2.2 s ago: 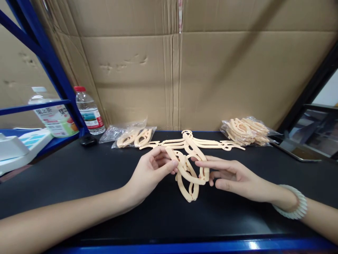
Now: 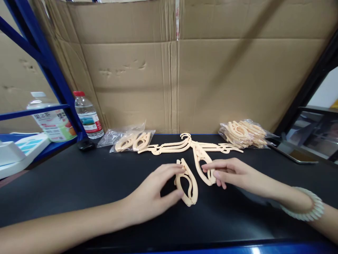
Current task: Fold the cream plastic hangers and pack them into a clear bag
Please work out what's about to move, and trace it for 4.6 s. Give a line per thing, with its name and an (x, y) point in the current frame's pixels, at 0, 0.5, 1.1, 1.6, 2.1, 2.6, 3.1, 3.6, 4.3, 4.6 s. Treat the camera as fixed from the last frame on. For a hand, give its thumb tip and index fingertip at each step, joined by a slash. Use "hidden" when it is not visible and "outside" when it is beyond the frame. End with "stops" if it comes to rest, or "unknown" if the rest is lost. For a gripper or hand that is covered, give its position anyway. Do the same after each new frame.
cream plastic folding hanger: (187, 183) (183, 176) stops
cream plastic folding hanger: (204, 165) (202, 176) stops
cream plastic folding hanger: (189, 145) (189, 145) (189, 145) (189, 145) (189, 145) (189, 145) (192, 144) (193, 139) (193, 132) (186, 142)
left hand: (183, 192)/(189, 171) (181, 201)/(192, 182) (180, 198)/(191, 177) (180, 198)/(190, 179) (178, 184)/(187, 171) (163, 159)/(164, 152) (165, 159)/(166, 156) (166, 160)/(167, 153) (162, 152)/(158, 149) (160, 152)/(158, 143)
right hand: (211, 175)/(199, 168) (209, 182)/(203, 175) (276, 143)/(289, 152) unknown

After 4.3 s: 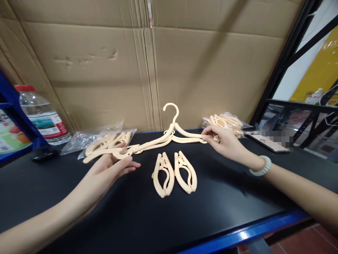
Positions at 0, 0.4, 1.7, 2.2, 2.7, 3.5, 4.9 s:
cream plastic folding hanger: (173, 128) (167, 140) (167, 150) (169, 150) (169, 151) (167, 163) (167, 168)
left hand: (135, 154)/(134, 151) (132, 155)/(133, 144) (138, 158)/(134, 154) (139, 158)/(134, 155) (141, 158)/(135, 155) (139, 159)/(134, 151) (161, 168)/(162, 152)
right hand: (204, 136)/(202, 138) (200, 146)/(195, 146) (202, 141)/(200, 139) (207, 138)/(200, 137) (201, 144)/(195, 142) (199, 150)/(192, 141) (181, 179)/(166, 164)

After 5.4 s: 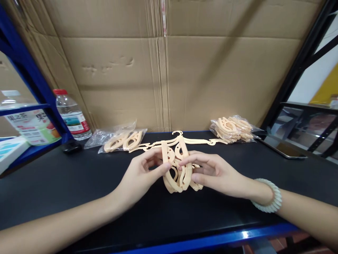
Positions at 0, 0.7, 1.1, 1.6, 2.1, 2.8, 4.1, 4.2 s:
cream plastic folding hanger: (177, 167) (179, 169) (207, 154) (209, 165) (209, 168) stops
left hand: (173, 163)/(175, 151) (174, 166)/(172, 156) (158, 153)/(158, 147) (158, 157)/(160, 153) (158, 161)/(161, 151) (156, 161)/(162, 157) (150, 145)/(153, 144) (147, 141)/(149, 139)
right hand: (191, 179)/(179, 166) (193, 182)/(175, 165) (206, 150)/(198, 150) (209, 164)/(205, 161) (212, 140)/(208, 141) (203, 145)/(204, 147) (206, 147)/(212, 147) (206, 149)/(211, 148)

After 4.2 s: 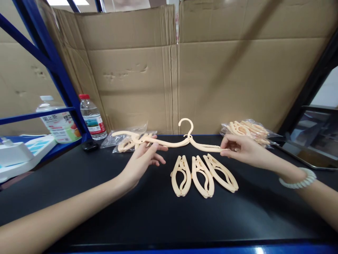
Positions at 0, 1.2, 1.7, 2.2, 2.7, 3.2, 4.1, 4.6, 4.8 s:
cream plastic folding hanger: (189, 138) (190, 142) (188, 141) (186, 170) (185, 174) (186, 176) (184, 185) (213, 156) (232, 155)
left hand: (161, 143)/(161, 141) (164, 148)/(164, 150) (163, 147)/(162, 148) (170, 154)/(163, 158) (179, 164)/(176, 165) (181, 170)/(179, 170) (183, 170)/(185, 164) (183, 183)/(189, 167) (188, 203)/(199, 184)
right hand: (219, 152)/(224, 152) (226, 139)/(221, 138) (221, 144)/(216, 134) (217, 147)/(212, 138) (206, 182)/(192, 177) (205, 193)/(187, 174) (206, 204)/(185, 189) (219, 158)/(210, 156) (228, 151)/(233, 159)

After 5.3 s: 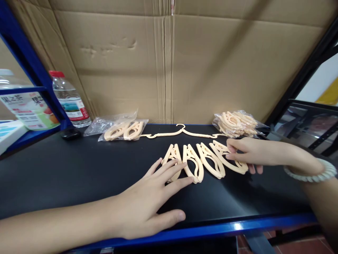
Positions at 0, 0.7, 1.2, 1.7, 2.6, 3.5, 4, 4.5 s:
cream plastic folding hanger: (171, 161) (166, 158) (158, 151) (155, 150) stops
cream plastic folding hanger: (193, 164) (186, 159) (175, 154) stops
cream plastic folding hanger: (211, 161) (203, 157) (193, 154) (193, 154) (192, 154) (191, 151) stops
cream plastic folding hanger: (229, 157) (219, 154) (208, 148) (209, 151) (206, 150) (208, 150) stops
cream plastic folding hanger: (183, 131) (183, 131) (183, 131) (183, 131) (183, 131) (183, 131) (183, 129) (189, 112)
left hand: (182, 216)/(195, 178) (178, 210)/(189, 172) (171, 189)/(179, 162) (173, 194)/(181, 166) unknown
right hand: (224, 159)/(235, 157) (215, 180)/(199, 159) (205, 168)/(196, 160) (213, 164)/(203, 148) (205, 163)/(196, 156) (210, 136)/(203, 133) (208, 136)/(209, 137) (221, 126)/(221, 126)

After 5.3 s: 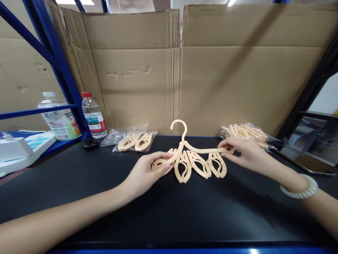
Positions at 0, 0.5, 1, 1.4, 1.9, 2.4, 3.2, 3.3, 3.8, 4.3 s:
cream plastic folding hanger: (183, 143) (181, 141) (184, 145) (186, 147) (191, 183) (190, 183) (190, 179) (190, 179) (189, 183) (228, 153)
left hand: (173, 164)/(175, 159) (173, 158)/(170, 156) (174, 161)/(171, 159) (173, 160)/(166, 151) (175, 164)/(168, 156) (185, 175)/(179, 170) (186, 175)/(185, 171) (186, 174)/(184, 172) (186, 175)/(183, 173) (177, 169)/(178, 160)
right hand: (221, 152)/(220, 151) (223, 151)/(216, 149) (218, 155)/(209, 145) (217, 157)/(210, 150) (217, 166)/(211, 156) (204, 180)/(201, 182) (205, 190)/(190, 175) (205, 192)/(191, 178) (205, 199)/(189, 182) (226, 147)/(224, 151)

